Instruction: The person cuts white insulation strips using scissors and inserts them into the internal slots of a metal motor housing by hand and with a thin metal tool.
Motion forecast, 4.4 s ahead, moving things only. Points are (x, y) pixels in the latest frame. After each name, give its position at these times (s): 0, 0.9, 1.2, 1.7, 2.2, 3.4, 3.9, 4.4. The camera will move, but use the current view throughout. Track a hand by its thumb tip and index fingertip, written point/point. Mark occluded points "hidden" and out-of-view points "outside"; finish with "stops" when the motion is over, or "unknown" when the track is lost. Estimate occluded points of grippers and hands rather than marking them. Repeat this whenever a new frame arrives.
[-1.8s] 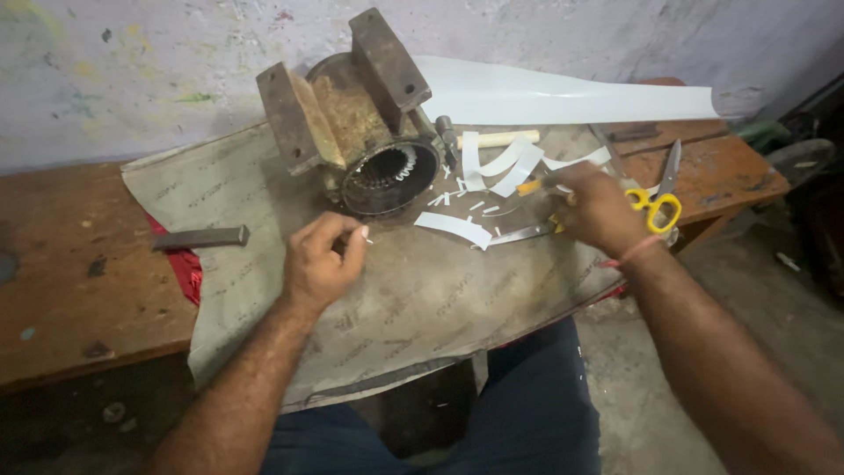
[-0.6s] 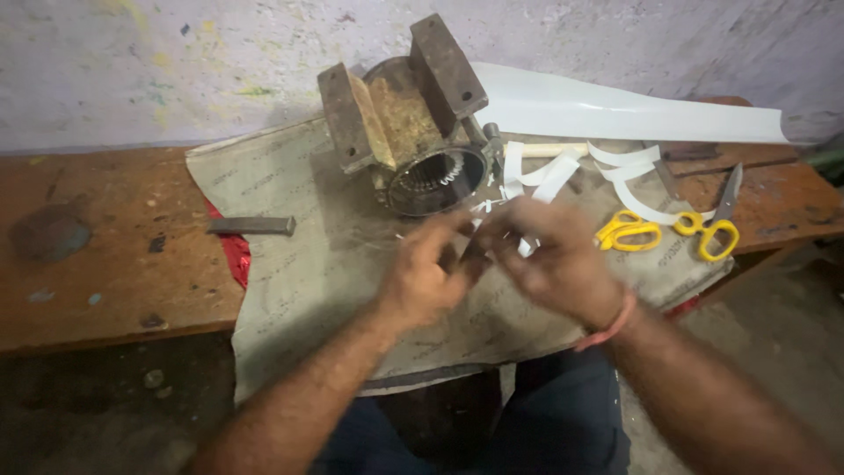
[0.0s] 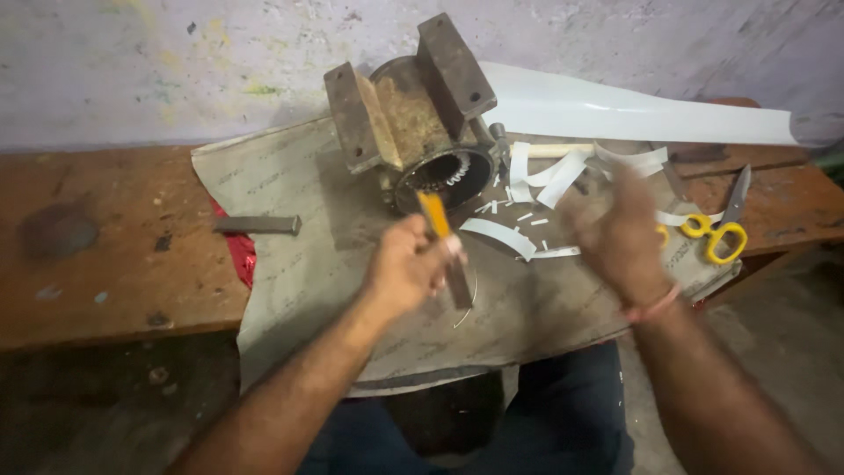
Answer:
flat metal file with orange end: (446, 248) (451, 192) (442, 197) (440, 201) hidden (431, 190) (427, 183) hidden
left hand: (467, 253)/(464, 247) (376, 211)/(367, 214) (378, 215)/(369, 221) (373, 214)/(367, 217) (379, 213)/(373, 215) (365, 212)/(358, 216) stops
right hand: (563, 197)/(591, 162) (452, 239)/(464, 194) (445, 233)/(454, 191) (445, 240)/(452, 193) (454, 212)/(451, 168) (440, 231)/(438, 182) (436, 222)/(429, 173) (439, 206)/(446, 199)

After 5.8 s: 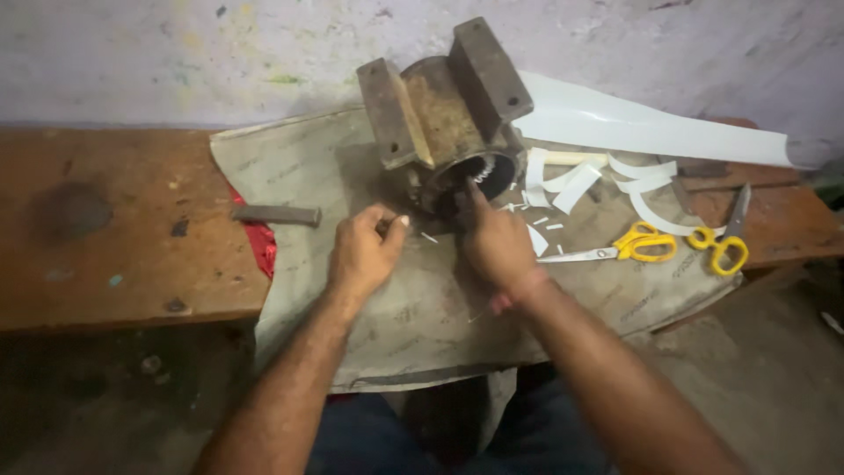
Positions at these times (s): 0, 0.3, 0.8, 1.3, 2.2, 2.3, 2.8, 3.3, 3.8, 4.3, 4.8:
flat metal file with orange end: (464, 198) (473, 211) (463, 189) (466, 195) (472, 207) (468, 193) (562, 204) (680, 218) (643, 201) stops
white insulation strip: (537, 239) (537, 239) (537, 239) (537, 239) (537, 239) (537, 239) (537, 239) (537, 239) (537, 239) (514, 211) (514, 237)
left hand: (405, 218)/(396, 222) (404, 216)/(395, 219) (411, 219)/(400, 222) (406, 221)/(397, 225) (406, 215)/(398, 216) (411, 220)/(400, 222) (408, 220)/(399, 222) (405, 217)/(395, 222) (405, 216)/(395, 222) (404, 217)/(395, 224) (478, 244)/(476, 235)
right hand: (471, 222)/(476, 184) (477, 247)/(484, 198) (476, 224)/(480, 187) (471, 209)/(473, 207) (486, 248)/(487, 202) (487, 241)/(484, 195) (469, 203)/(469, 174) (683, 259)/(699, 218) (641, 218)/(663, 179) (514, 239)/(525, 207) (527, 259)/(539, 225)

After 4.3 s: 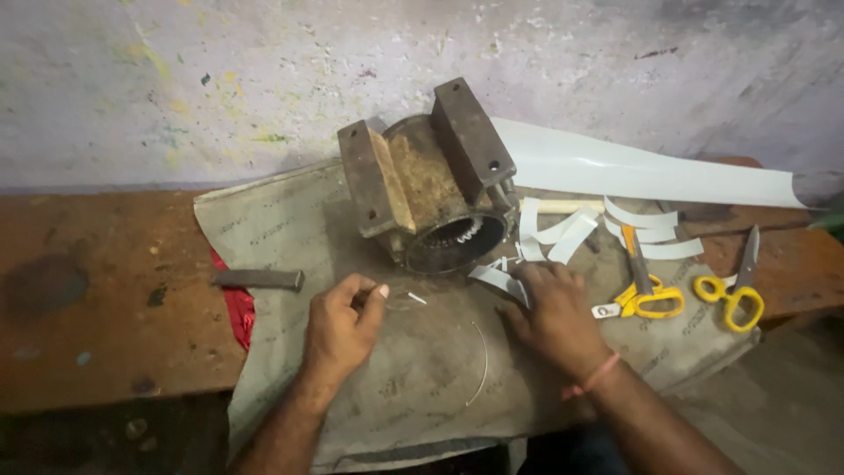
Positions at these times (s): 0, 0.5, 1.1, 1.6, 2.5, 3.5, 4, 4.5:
white insulation strip: (498, 278) (495, 315) (516, 293) (500, 288) (451, 324) (458, 256) stops
left hand: (383, 287)/(375, 292) (460, 317)/(459, 305) (486, 324)/(484, 316) (492, 328)/(491, 319) (444, 320)/(445, 321) (385, 272)/(383, 280) stops
right hand: (502, 305)/(513, 271) (512, 335)/(522, 300) (545, 338)/(567, 339) (659, 310)/(678, 281) (475, 355)/(455, 320) (459, 252)/(463, 250) (458, 255)/(461, 251) (455, 259)/(458, 247)

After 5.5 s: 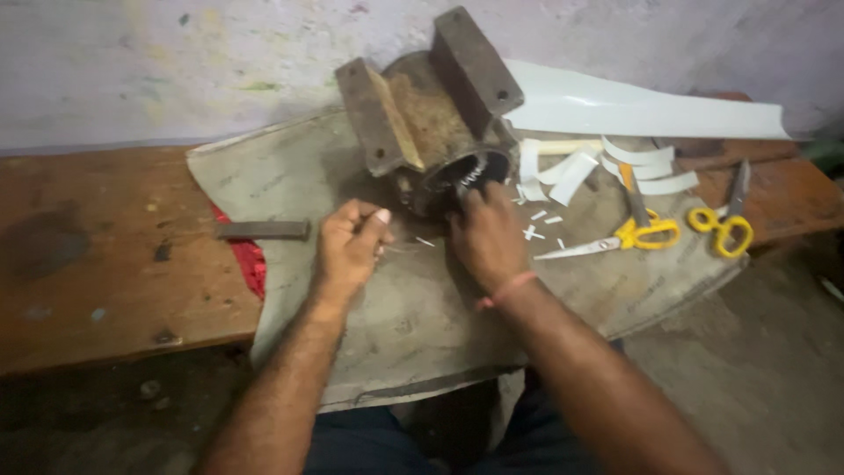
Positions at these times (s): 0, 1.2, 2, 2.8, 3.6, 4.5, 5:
left hand: (385, 212)/(386, 220) (382, 211)/(383, 220) (380, 214)/(381, 222) (385, 217)/(384, 225) (327, 89)/(337, 103) (408, 79)/(406, 92) (409, 87)/(407, 99)
right hand: (456, 220)/(466, 204) (453, 212)/(463, 200) (478, 210)/(515, 189) (469, 194)/(519, 178) (460, 189)/(516, 170) (465, 181)/(504, 135) (460, 181)/(503, 152)

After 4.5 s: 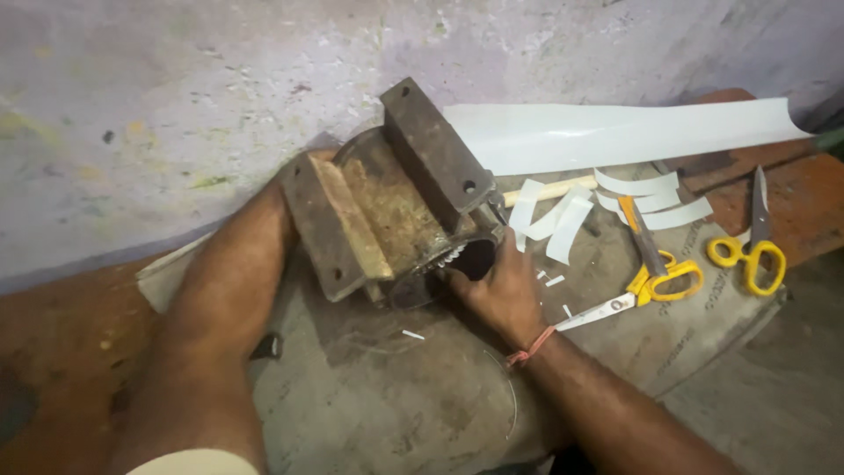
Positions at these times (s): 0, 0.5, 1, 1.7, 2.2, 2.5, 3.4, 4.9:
left hand: (376, 143)/(376, 156) (380, 150)/(380, 163) (378, 152)/(378, 164) (368, 148)/(370, 160) (361, 150)/(364, 161) (358, 150)/(362, 161) (356, 154)/(360, 163) (290, 154)/(295, 161)
right hand: (449, 274)/(486, 214) (445, 269)/(489, 227) (447, 272)/(492, 227) (450, 264)/(501, 231) (453, 301)/(455, 288) (454, 304)/(444, 277) (472, 315)/(476, 297) (487, 303)/(502, 303)

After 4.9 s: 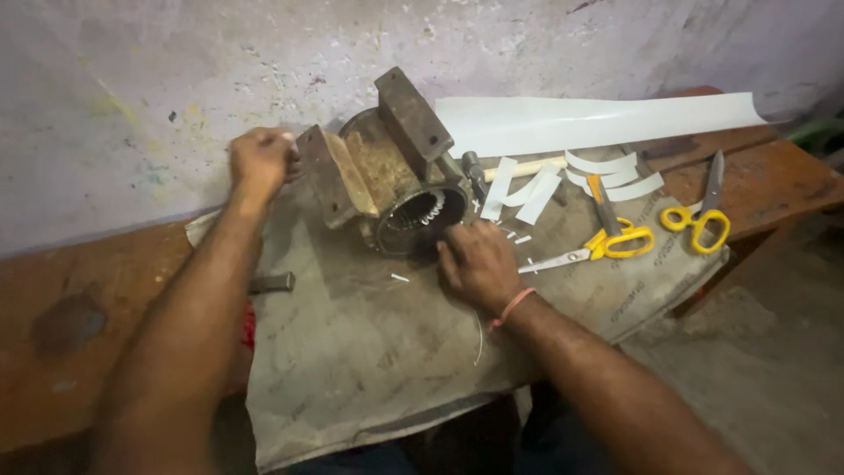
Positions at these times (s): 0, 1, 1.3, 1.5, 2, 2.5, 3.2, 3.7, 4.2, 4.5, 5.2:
white insulation strip: (538, 198) (532, 212) (437, 347) (417, 347) (397, 353) (395, 356) (396, 363) (475, 320) (492, 304) stops
left hand: (288, 137)/(292, 144) (358, 320)/(359, 311) (429, 329)/(416, 290) (408, 317)/(406, 298) (379, 318)/(383, 312) (378, 323)/(384, 316) (374, 325)/(383, 321) (466, 281)/(465, 276) (477, 278)/(474, 275) (470, 279)/(467, 274) (472, 282)/(467, 283)
right hand: (441, 247)/(453, 247) (523, 224)/(527, 219) (478, 411)/(451, 392) (476, 400)/(452, 341) (487, 362)/(469, 341) (497, 345)/(477, 328) (537, 296)/(507, 275) (503, 290)/(500, 265) (494, 285)/(492, 262) (484, 287)/(475, 271) (486, 289)/(487, 279)

